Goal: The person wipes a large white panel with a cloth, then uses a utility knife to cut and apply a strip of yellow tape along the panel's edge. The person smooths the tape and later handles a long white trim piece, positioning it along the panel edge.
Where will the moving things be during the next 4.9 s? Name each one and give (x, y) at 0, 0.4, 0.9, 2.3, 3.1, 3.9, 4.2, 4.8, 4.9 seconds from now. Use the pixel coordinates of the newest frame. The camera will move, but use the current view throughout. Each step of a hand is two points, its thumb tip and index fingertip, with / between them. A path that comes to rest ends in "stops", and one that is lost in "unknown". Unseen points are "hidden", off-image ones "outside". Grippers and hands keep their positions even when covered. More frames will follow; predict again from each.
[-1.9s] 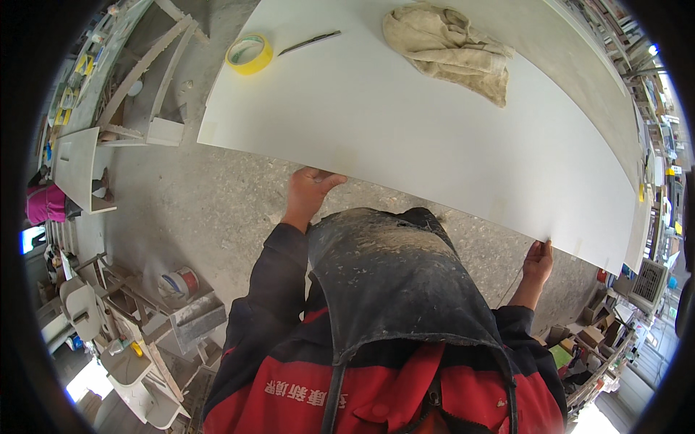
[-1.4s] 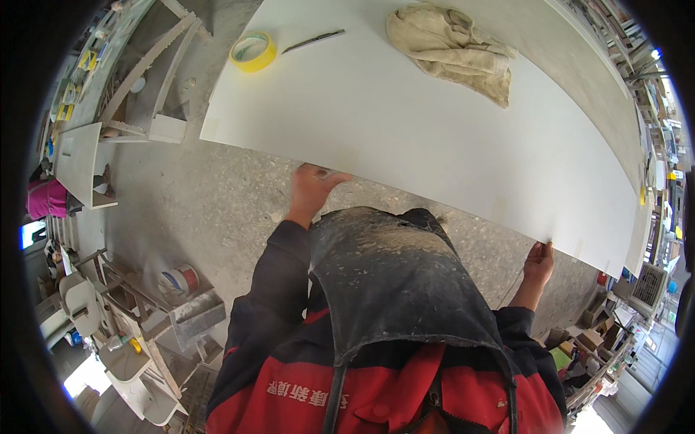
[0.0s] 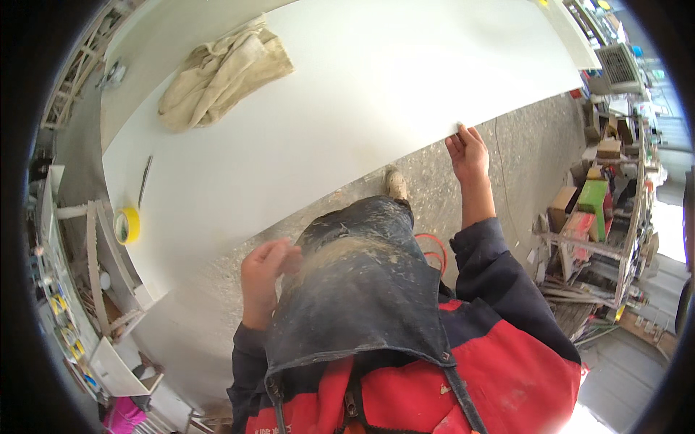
large white panel: (326, 114) (331, 96) (334, 96) (423, 72) (451, 55) (450, 51) (450, 49) (462, 53) (468, 49)
left hand: (281, 244)/(286, 240) (362, 176)/(357, 152) (366, 172)/(362, 147) (353, 167)/(375, 140) (423, 150)/(426, 119) (485, 117)/(487, 95) (482, 119)/(487, 97) (475, 114)/(485, 96) (472, 114)/(482, 96)
right hand: (463, 127)/(458, 124) (455, 125)/(451, 120) (453, 126)/(450, 121) (490, 129)/(477, 113) (522, 101)/(515, 101) stops

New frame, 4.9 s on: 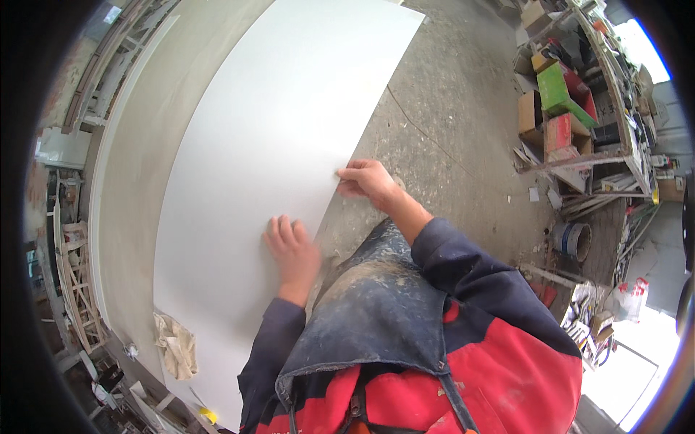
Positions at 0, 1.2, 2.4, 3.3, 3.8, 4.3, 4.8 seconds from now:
large white panel: (244, 201) (281, 140) (285, 120) (331, 37) (329, 31) stops
left hand: (307, 240)/(297, 222) (374, 116)/(355, 101) (369, 119)/(354, 96) (406, 40)/(398, 25) (409, 41)/(402, 31) stops
right hand: (342, 169)/(339, 170) (391, 69)/(387, 76) stops

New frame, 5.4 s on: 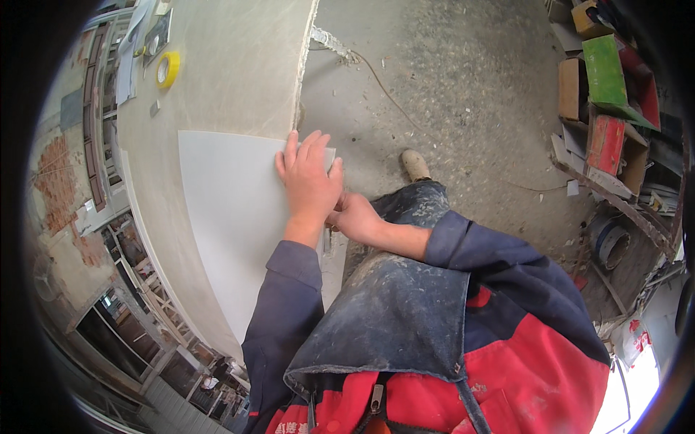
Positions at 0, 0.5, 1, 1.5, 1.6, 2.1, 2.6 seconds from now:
large white panel: (241, 250) (242, 250) (241, 250) (239, 254) (237, 255) (258, 272) (266, 271)
left hand: (334, 158)/(326, 140) (332, 156)/(324, 141) (336, 160)/(334, 145) (336, 161)/(328, 143) (332, 167)/(319, 145) (291, 281)/(274, 276) (312, 338)/(308, 339)
right hand: (322, 215)/(323, 213) (319, 214)/(322, 214) (320, 213)/(325, 214) (324, 215)/(325, 211) (325, 215)/(326, 212) (328, 219)/(326, 211) (342, 198)/(340, 191)

